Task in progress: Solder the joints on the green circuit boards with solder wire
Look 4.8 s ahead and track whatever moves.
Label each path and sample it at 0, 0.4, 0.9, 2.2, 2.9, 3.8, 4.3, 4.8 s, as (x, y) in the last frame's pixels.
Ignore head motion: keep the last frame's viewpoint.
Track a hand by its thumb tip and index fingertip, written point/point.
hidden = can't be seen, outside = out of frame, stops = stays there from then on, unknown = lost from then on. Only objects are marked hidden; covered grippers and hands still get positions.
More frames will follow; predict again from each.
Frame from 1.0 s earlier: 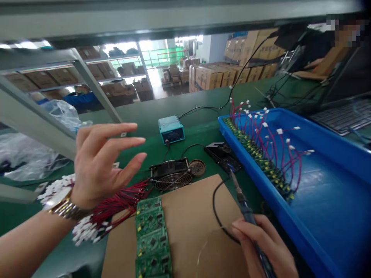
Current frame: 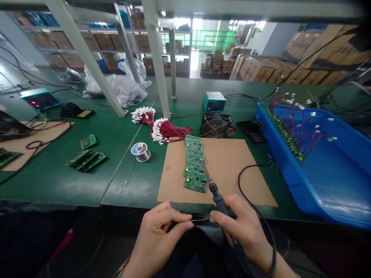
soldering iron with dark blue handle: (220, 205) (214, 192) (230, 170) (222, 175) stops
thin strand of solder wire: (196, 220) (188, 197) (169, 176) (177, 172) stops
left hand: (189, 219)/(191, 221) (178, 197)/(180, 198) (167, 179)/(168, 177) (173, 175)/(173, 176) (174, 174)/(173, 176) stops
right hand: (217, 217)/(210, 217) (210, 201)/(202, 201) (230, 179)/(233, 168) (226, 174)/(225, 175) (225, 174)/(224, 173) (226, 174)/(224, 174) stops

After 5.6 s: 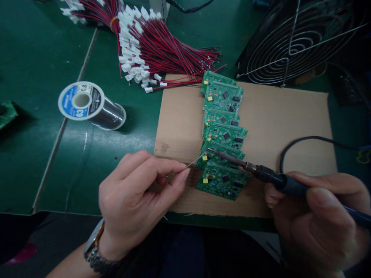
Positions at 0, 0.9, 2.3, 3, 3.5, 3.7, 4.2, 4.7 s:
soldering iron with dark blue handle: (293, 186) (339, 142) (293, 161) (292, 159) (300, 160) (294, 161) (292, 160) (299, 161)
thin strand of solder wire: (190, 165) (187, 117) (192, 137) (194, 136) stops
left hand: (181, 168)/(182, 172) (180, 117)/(176, 118) (186, 134)/(178, 144) (185, 133)/(180, 140) (187, 138)/(181, 142) (188, 136)/(181, 142) (191, 134)/(182, 141) (192, 133)/(183, 141)
right hand: (308, 191)/(302, 188) (363, 140)/(364, 148) (304, 161)/(308, 162) (302, 161)/(307, 161) (312, 160)/(315, 162) (307, 161)/(308, 160) (303, 160)/(305, 159) (309, 161)/(311, 161)

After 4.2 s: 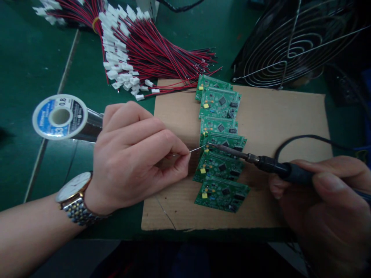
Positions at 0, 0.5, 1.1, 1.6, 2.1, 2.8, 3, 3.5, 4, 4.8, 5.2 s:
soldering iron with dark blue handle: (296, 173) (302, 174) (296, 173) (295, 173) (302, 172) (293, 171) (299, 170) (298, 171) (295, 170) (294, 166) (320, 160)
right hand: (307, 174)/(309, 173) (314, 175)/(315, 175) (308, 175)/(310, 175) (305, 173)/(306, 173) (315, 173)/(314, 175) (301, 174)/(307, 170) (310, 173)/(314, 171) (307, 173)/(313, 170) (304, 173)/(308, 168) (300, 172)/(304, 165) (329, 161)/(327, 153)

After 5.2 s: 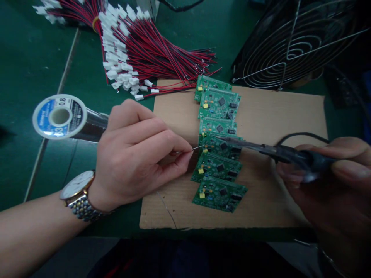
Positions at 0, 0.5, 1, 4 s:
soldering iron with dark blue handle: (316, 161) (303, 155) (294, 157) outside
right hand: (325, 162)/(323, 155) (312, 156)/(311, 150) (305, 160)/(305, 152) (300, 161)/(328, 144)

